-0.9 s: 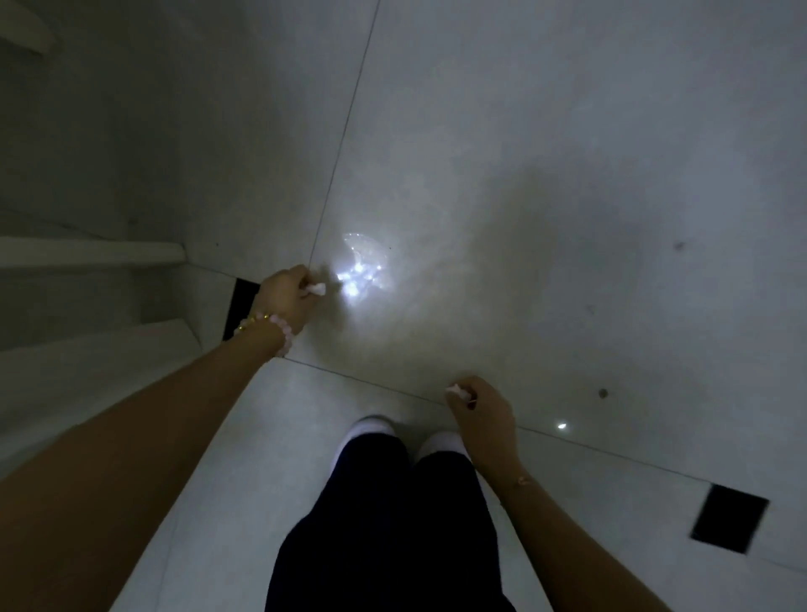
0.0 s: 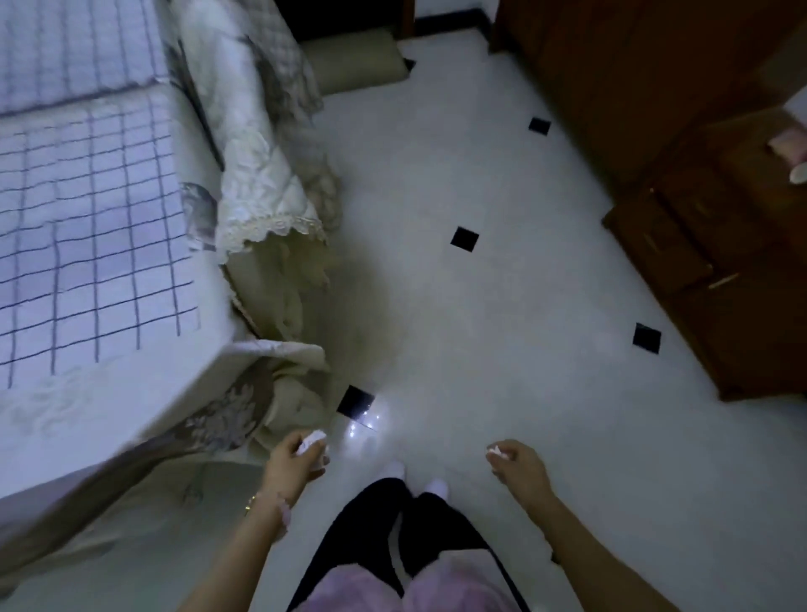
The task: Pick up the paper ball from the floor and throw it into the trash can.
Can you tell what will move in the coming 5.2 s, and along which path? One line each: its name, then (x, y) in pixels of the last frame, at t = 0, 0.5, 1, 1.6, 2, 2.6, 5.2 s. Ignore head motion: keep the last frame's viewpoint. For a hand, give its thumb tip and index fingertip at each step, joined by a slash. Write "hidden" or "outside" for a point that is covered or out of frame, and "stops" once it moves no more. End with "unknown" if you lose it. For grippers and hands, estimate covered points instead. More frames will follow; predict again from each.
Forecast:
larger crumpled white paper ball: (313, 442) outside outside outside outside outside outside
small crumpled white paper ball: (498, 453) (497, 496) outside outside outside outside outside
left hand: (324, 439)/(326, 448) outside outside outside outside outside outside
right hand: (490, 458)/(487, 458) (496, 494)/(502, 506) outside outside outside outside outside

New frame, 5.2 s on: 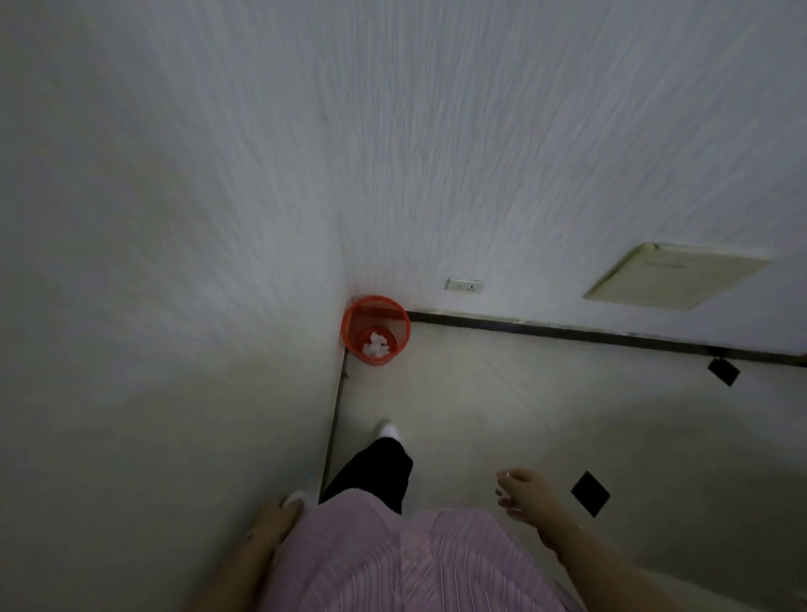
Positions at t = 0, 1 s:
left hand: (297, 508)/(303, 519) (356, 282)/(358, 291)
right hand: (499, 477)/(496, 484) (418, 282)/(416, 287)

